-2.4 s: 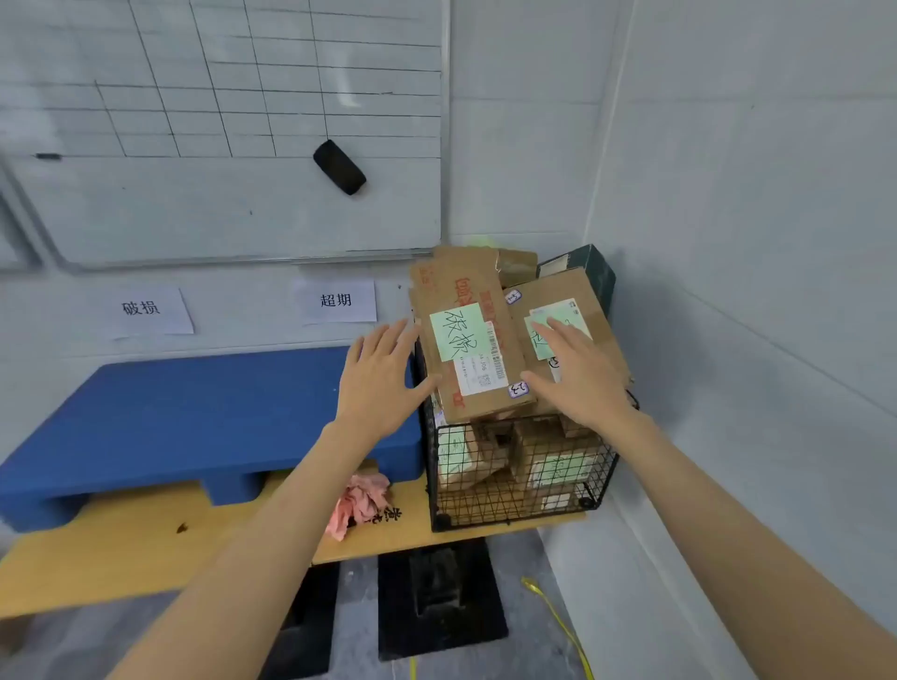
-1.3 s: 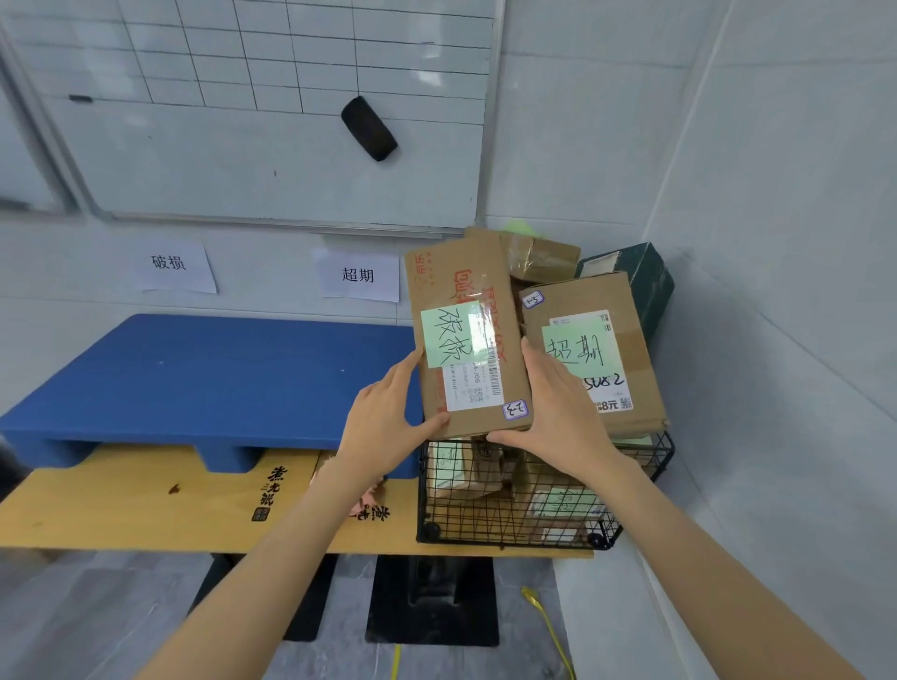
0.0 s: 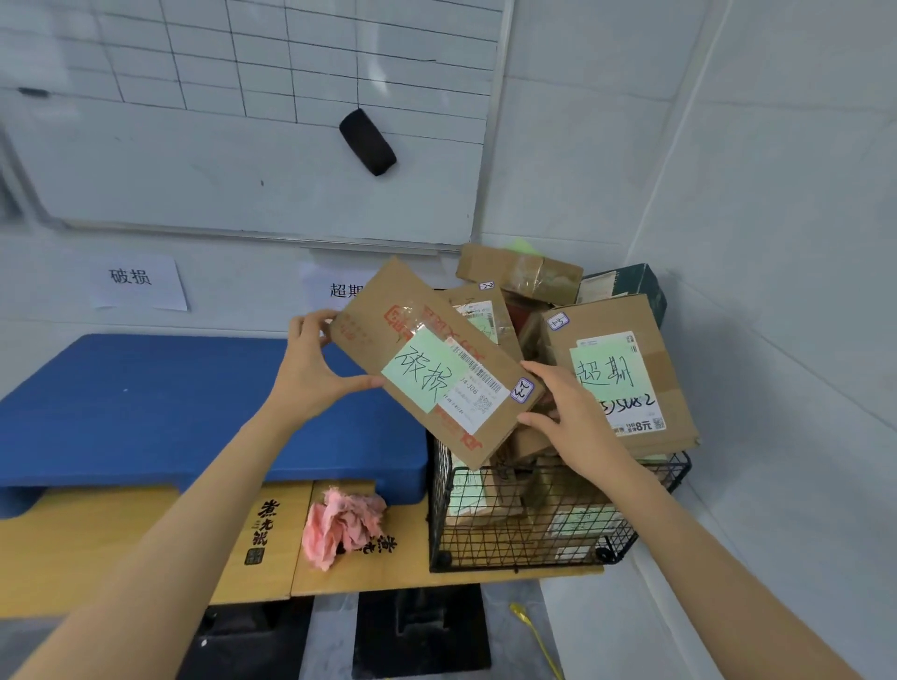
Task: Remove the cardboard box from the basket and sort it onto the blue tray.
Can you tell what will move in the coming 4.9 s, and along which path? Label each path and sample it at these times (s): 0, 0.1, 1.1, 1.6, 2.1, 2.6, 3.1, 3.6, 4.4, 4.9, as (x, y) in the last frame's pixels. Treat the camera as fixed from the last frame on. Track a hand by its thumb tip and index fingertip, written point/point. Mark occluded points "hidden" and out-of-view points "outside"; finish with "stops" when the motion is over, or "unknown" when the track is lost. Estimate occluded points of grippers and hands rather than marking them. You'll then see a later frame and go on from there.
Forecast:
cardboard box with red print: (436, 362) (431, 369) (410, 320) (368, 234) (143, 277) outside outside outside (72, 312) (97, 313)
left hand: (385, 382)/(345, 315) (379, 391)/(334, 332) (351, 379)/(286, 323) (294, 310)/(199, 237) (64, 367)/outside outside outside outside outside outside/(0, 322)
right hand: (520, 414)/(522, 360) (512, 415)/(518, 358) (485, 359)/(520, 305) (458, 273)/(491, 205) (266, 304)/(295, 244) (28, 296)/(88, 241) (16, 287)/(49, 240) (51, 282)/(92, 248) (135, 322)/(169, 307) (156, 318)/(187, 310)

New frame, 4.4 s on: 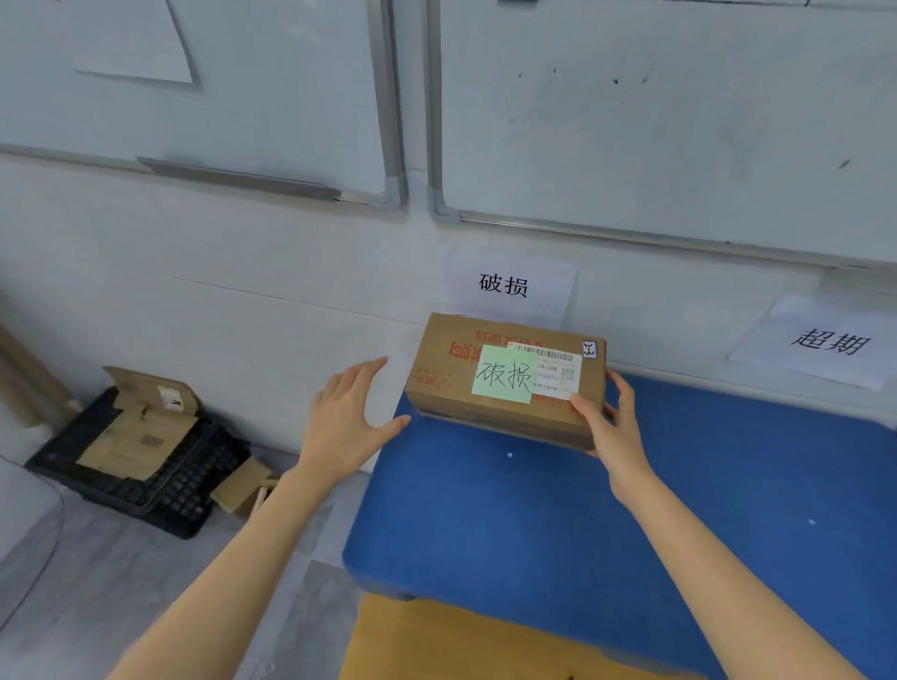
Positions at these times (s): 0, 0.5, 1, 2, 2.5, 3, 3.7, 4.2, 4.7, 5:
cardboard box with red print: (507, 379) (497, 356) (492, 353) stops
left hand: (408, 413)/(382, 360) (404, 394)/(388, 352) (408, 387)/(394, 344) (505, 352)/(498, 303) outside unknown
right hand: (569, 392)/(603, 366) (553, 361)/(579, 346) (541, 359)/(566, 332) (620, 369)/(648, 328) outside unknown

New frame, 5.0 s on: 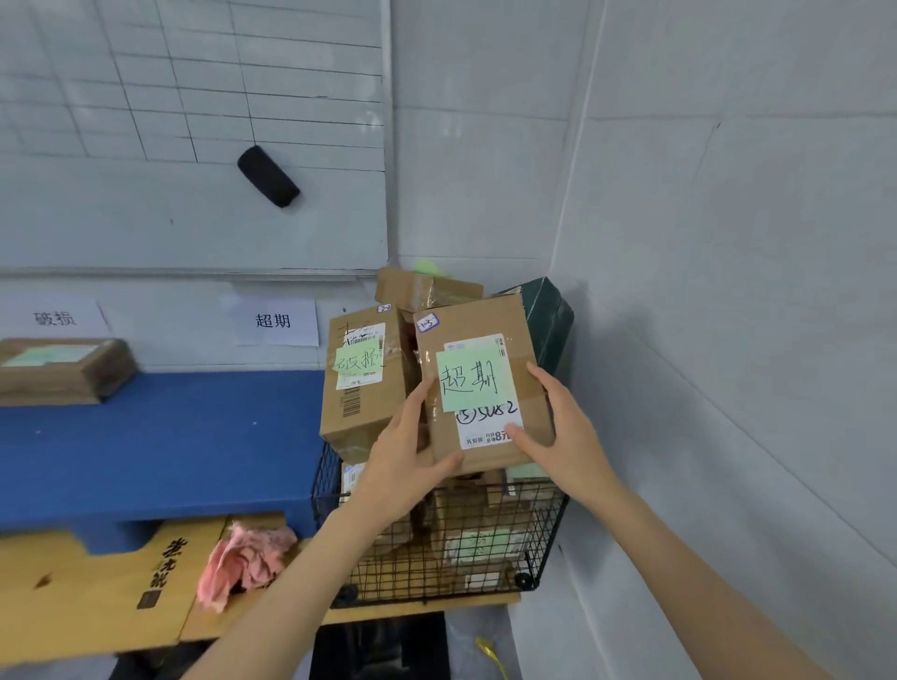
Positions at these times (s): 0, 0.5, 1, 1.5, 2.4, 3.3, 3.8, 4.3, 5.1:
wide cardboard box with 超期 note: (481, 381) (481, 314) (399, 296) (169, 280) (92, 322) (217, 354) (273, 382) (267, 377) (321, 372)
left hand: (463, 453)/(432, 374) (460, 396)/(412, 308) (388, 373)/(330, 296) (147, 372)/(76, 324) (16, 376)/outside (160, 372)/(155, 341) (181, 385)/(185, 358) (181, 379)/(190, 356) (187, 383)/(195, 362)
right hand: (504, 426)/(529, 362) (503, 370)/(539, 300) (427, 347)/(459, 274) (202, 335)/(243, 254) (62, 348)/(102, 292) (208, 355)/(230, 331) (263, 371)/(282, 355) (225, 375)/(248, 359) (270, 381)/(285, 364)

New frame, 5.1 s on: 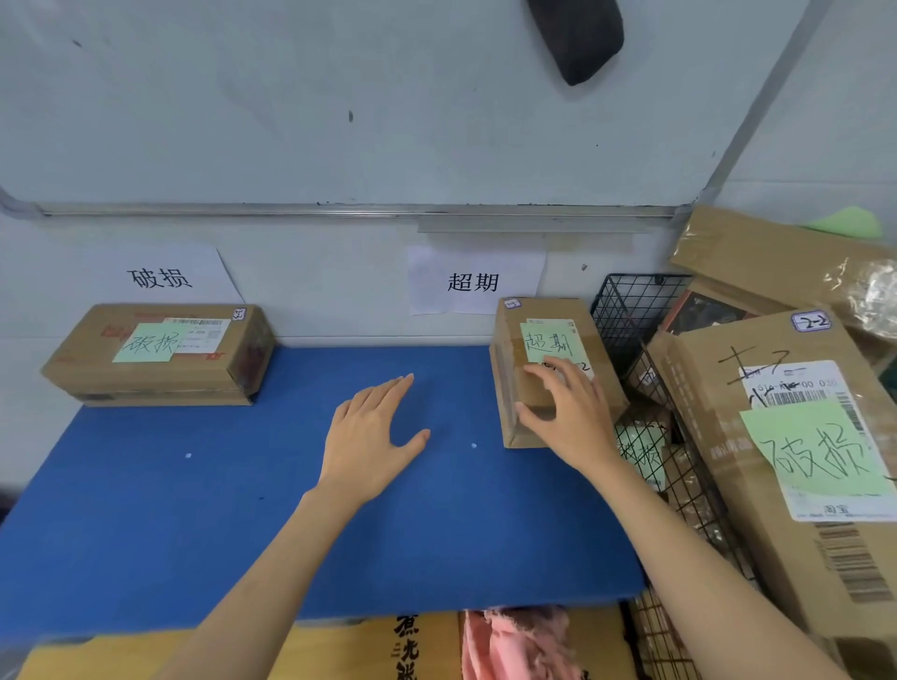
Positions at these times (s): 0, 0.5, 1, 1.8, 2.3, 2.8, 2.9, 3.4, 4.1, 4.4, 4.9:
cardboard box with printed barcode and 2-2 sticker: (799, 463) (799, 463) (799, 463) (799, 463) (799, 463) (796, 461) (789, 455) (824, 462) outside outside outside
left hand: (425, 429)/(408, 375) (418, 419)/(401, 355) (467, 409)/(447, 328) outside outside (855, 630)/(774, 505) (860, 631)/(767, 500) outside/(819, 507) outside outside unknown
right hand: (519, 403)/(527, 369) (522, 395)/(541, 355) (545, 376)/(574, 309) outside outside outside outside outside outside outside unknown

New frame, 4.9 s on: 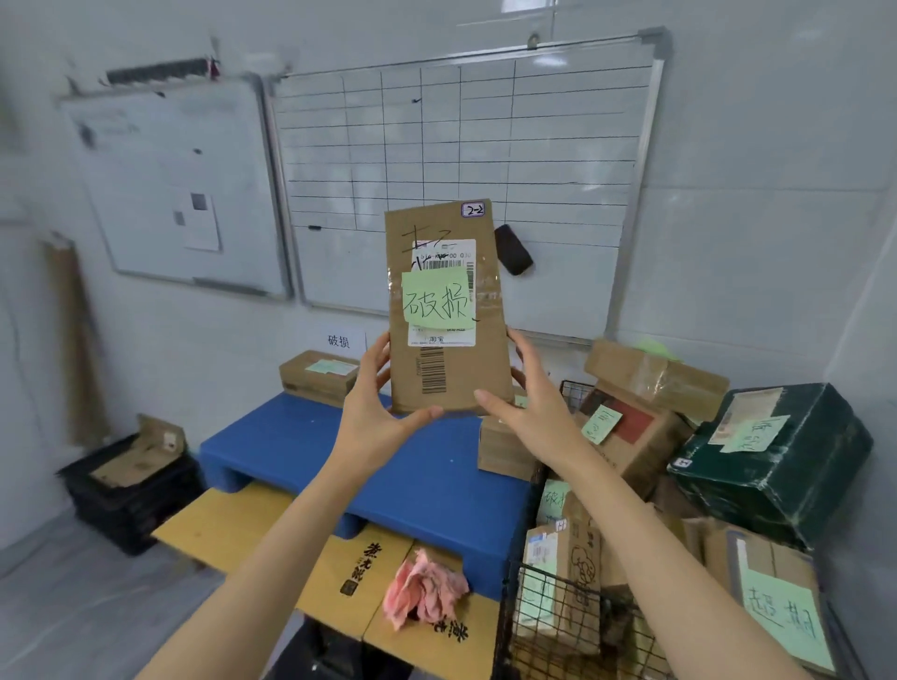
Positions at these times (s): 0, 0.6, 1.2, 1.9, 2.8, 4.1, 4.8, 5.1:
cardboard box with printed barcode and 2-2 sticker: (447, 307) (253, 288) (204, 327) (246, 369) (278, 423) (286, 407) stops
left hand: (448, 409)/(397, 331) (215, 366)/(174, 303) (152, 371)/(128, 330) (197, 379)/(193, 349) (181, 380)/(206, 370) (191, 380)/(216, 366) (300, 378)/(333, 356) (370, 411)/(410, 378)
right hand: (473, 392)/(503, 325) (241, 337)/(278, 290) (188, 344)/(213, 315) (228, 363)/(248, 352) (242, 410)/(259, 406) (227, 393)/(251, 384) (335, 387)/(367, 371) (413, 436)/(457, 414)

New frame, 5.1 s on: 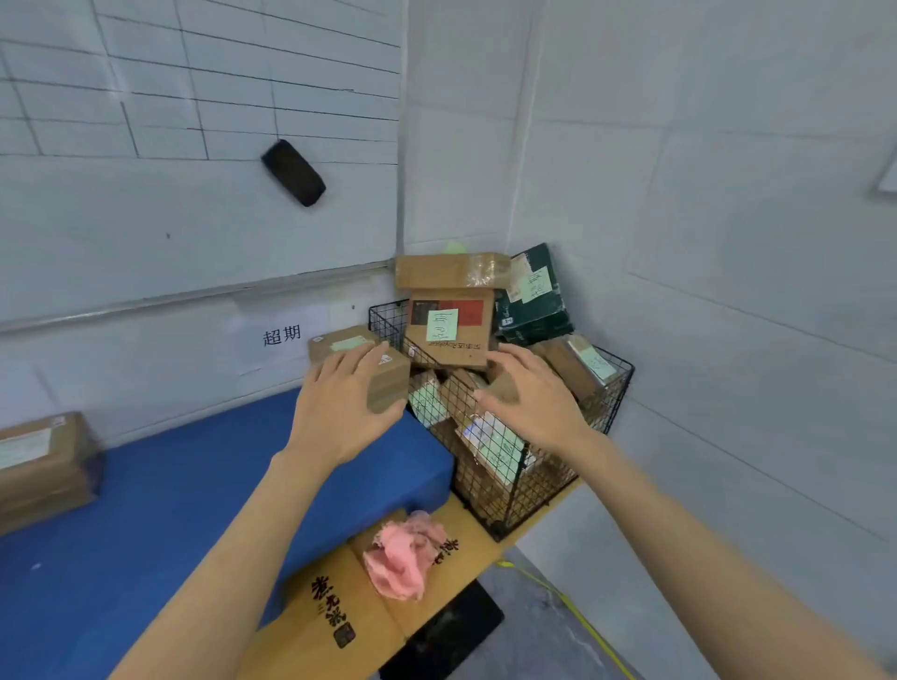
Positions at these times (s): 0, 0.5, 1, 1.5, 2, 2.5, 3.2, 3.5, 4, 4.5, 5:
long narrow taped cardboard box: (453, 271) (453, 271) (453, 271) (440, 288) (428, 294) (426, 289) (426, 246) (435, 216) (447, 194) (379, 203) (150, 306)
left hand: (403, 399)/(383, 348) (524, 358)/(504, 316) (515, 291)/(488, 264) (503, 278)/(479, 250) (505, 268)/(481, 248) (513, 272)/(487, 255) (521, 254)/(502, 237) (533, 261)/(506, 205) (561, 242)/(531, 189) (536, 267)/(506, 204) (421, 393)/(351, 332)
right hand: (476, 387)/(485, 347) (593, 361)/(596, 334) (549, 302)/(548, 279) (514, 269)/(511, 245) (500, 269)/(490, 247) (503, 270)/(494, 251) (528, 250)/(532, 224) (543, 256)/(555, 198) (559, 248)/(575, 179) (544, 260)/(551, 189) (420, 378)/(372, 274)

